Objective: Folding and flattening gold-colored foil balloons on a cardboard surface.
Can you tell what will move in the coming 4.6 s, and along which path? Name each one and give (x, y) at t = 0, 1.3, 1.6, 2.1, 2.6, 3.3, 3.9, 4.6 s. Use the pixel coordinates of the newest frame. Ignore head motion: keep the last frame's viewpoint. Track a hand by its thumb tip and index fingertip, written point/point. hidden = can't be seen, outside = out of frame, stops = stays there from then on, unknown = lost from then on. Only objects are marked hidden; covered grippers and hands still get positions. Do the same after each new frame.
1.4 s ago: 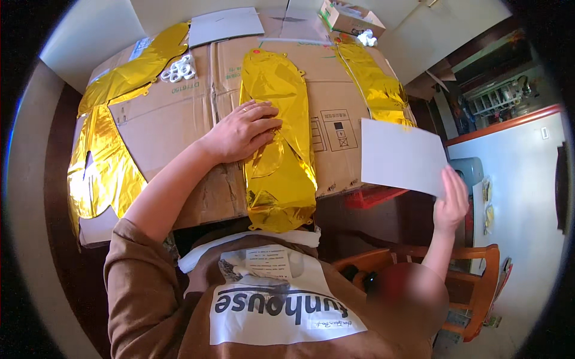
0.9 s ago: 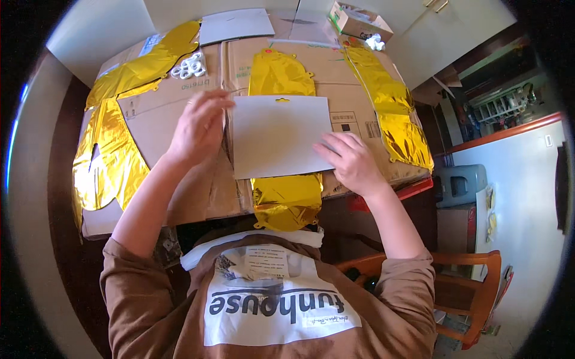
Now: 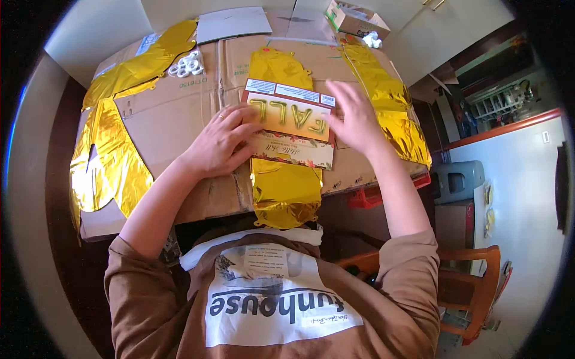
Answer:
printed FALL packaging card with white back: (289, 124) (287, 146) (287, 150) (294, 148) (331, 108) (297, 115) (292, 118) (304, 141)
long gold foil balloon: (285, 163) (287, 193) (287, 200) (294, 171) (321, 101) (296, 111) (294, 122) (303, 143)
left hand: (249, 145)/(261, 124) (268, 232)/(283, 214) (267, 234)/(284, 219) (248, 188)/(263, 166) (285, 62)/(264, 68) (252, 100)/(253, 75) (261, 141)/(266, 117) (280, 192)/(281, 162)
right hand: (324, 117)/(327, 90) (317, 195)/(312, 181) (317, 198)/(312, 187) (342, 184)/(336, 177) (357, 50)/(354, 59) (309, 82)/(321, 86) (325, 133)/(324, 108) (333, 183)/(334, 155)

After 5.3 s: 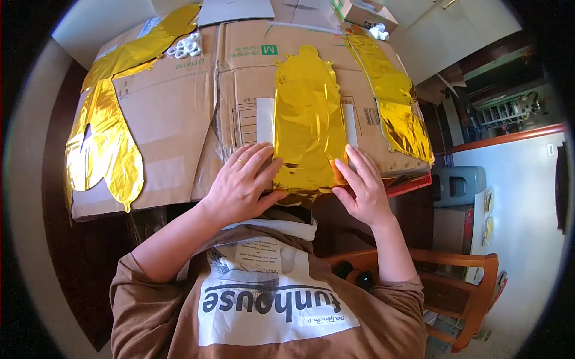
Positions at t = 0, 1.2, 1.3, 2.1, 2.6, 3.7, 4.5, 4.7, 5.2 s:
printed FALL packaging card with white back: (307, 142) (272, 143) (274, 140) (290, 138) (292, 135) (292, 148) (296, 146) (298, 156) (320, 96)
long gold foil balloon: (309, 135) (315, 122) (318, 121) (291, 132) (291, 136) (287, 126) (293, 126) (295, 133) (315, 95)
left hand: (279, 193)/(279, 160) (246, 197)/(248, 175) (245, 192)/(248, 171) (257, 198)/(266, 172) (261, 177)/(263, 151) (260, 198)/(265, 182) (257, 189)/(266, 179) (257, 197)/(266, 188) (253, 102)/(270, 97)
right hand: (333, 189)/(338, 159) (327, 170)/(332, 141) (329, 169)/(334, 140) (316, 186)/(321, 156) (314, 179)/(317, 148) (319, 194)/(321, 169) (327, 181)/(325, 167) (328, 190)/(327, 179) (376, 132)/(376, 119)

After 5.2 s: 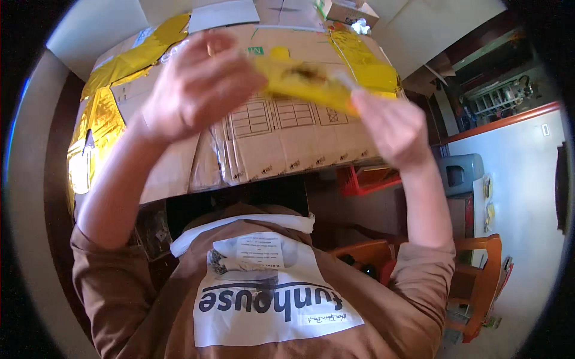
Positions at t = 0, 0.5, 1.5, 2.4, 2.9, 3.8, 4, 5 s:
printed FALL packaging card with white back: (301, 81) (286, 107) (291, 109) (289, 112) (286, 117) stops
long gold foil balloon: (296, 81) (283, 91) (290, 93) (288, 95) (286, 101) (278, 99) (278, 100) (277, 107)
left hand: (243, 91)/(256, 83) (248, 147)/(260, 138) (250, 148)/(260, 136) (254, 160)/(261, 126) (253, 167)/(258, 147) (252, 158)/(254, 146) (256, 164)/(254, 148) (292, 100)/(305, 91)
right hand: (359, 111)/(357, 98) (325, 142)/(325, 127) (322, 157)/(323, 132) (326, 157)/(331, 127) (325, 162)/(323, 138) (311, 167)/(327, 131) (319, 159)/(333, 126) (323, 163)/(321, 144)

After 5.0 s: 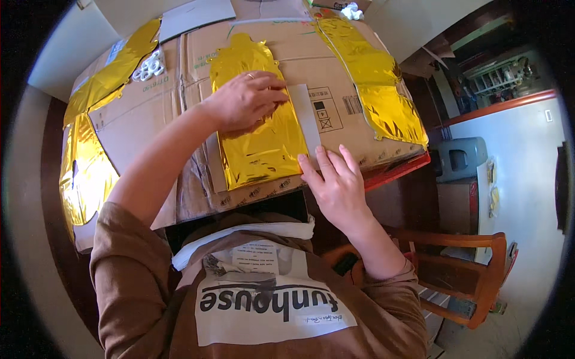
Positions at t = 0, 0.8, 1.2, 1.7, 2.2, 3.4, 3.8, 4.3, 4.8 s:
long gold foil balloon: (255, 118) (257, 110) (260, 108) (255, 106) (255, 106) (261, 106) stops
left hand: (271, 108)/(286, 97) (234, 163)/(237, 151) (221, 106)/(224, 95) (257, 137)/(242, 102) (263, 141)/(241, 108) (269, 141)/(242, 107) (271, 143)/(242, 107) (276, 146)/(241, 107) (282, 151)/(240, 107)
right hand: (310, 177)/(306, 157) (246, 205)/(237, 178) (244, 204)/(233, 180) (290, 162)/(284, 137) (279, 146)/(292, 106) (295, 83)/(303, 92) (286, 82)/(295, 87) stops

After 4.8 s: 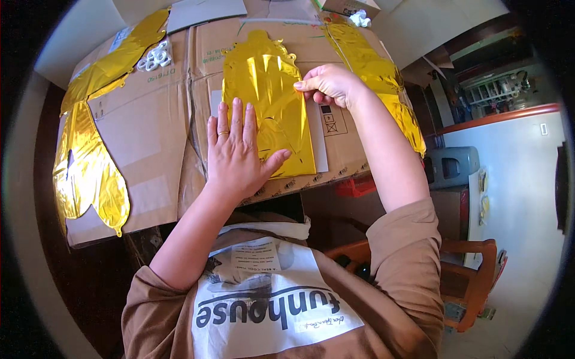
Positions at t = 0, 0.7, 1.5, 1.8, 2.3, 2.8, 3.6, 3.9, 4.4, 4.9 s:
printed FALL packaging card with white back: (269, 131) (269, 131) (269, 131) (267, 137) (275, 147) (350, 118) (304, 167) (286, 163) (279, 165) (276, 165)
long gold foil balloon: (265, 106) (265, 105) (262, 105) (262, 111) (271, 121) (271, 119) (272, 121) (275, 122) (285, 124) (284, 123)
left hand: (285, 152)/(245, 105) (282, 148)/(246, 102) (274, 142)/(245, 99) (248, 150)/(229, 104) (281, 191)/(270, 138) (280, 196)/(273, 140) (270, 192)/(284, 169) (268, 189)/(281, 169) (281, 199)/(289, 169) (258, 183)/(260, 146)
right hand: (293, 86)/(300, 89) (294, 90)/(300, 93) (289, 142)/(300, 105) (291, 148)/(301, 111) (327, 170)/(337, 180) (388, 153)/(384, 153) (357, 185)/(355, 178) (343, 183)/(347, 174) (338, 185)/(341, 175) (324, 172)/(333, 159)

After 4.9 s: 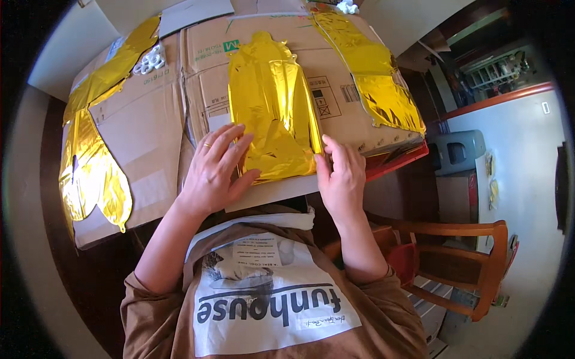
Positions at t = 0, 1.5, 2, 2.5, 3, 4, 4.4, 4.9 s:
left hand: (251, 170)/(249, 134) (280, 122)/(289, 93) (254, 152)/(259, 126) (272, 120)/(283, 108) (292, 78)/(299, 65) (243, 182)/(243, 161) (245, 184)/(243, 161) (221, 170)/(217, 158)
right hand: (316, 156)/(324, 142) (313, 173)/(314, 162) (256, 213)/(250, 175) (257, 217)/(245, 178) (255, 218)/(245, 178) (319, 162)/(326, 169) (316, 157)/(319, 165) (320, 153)/(321, 160)

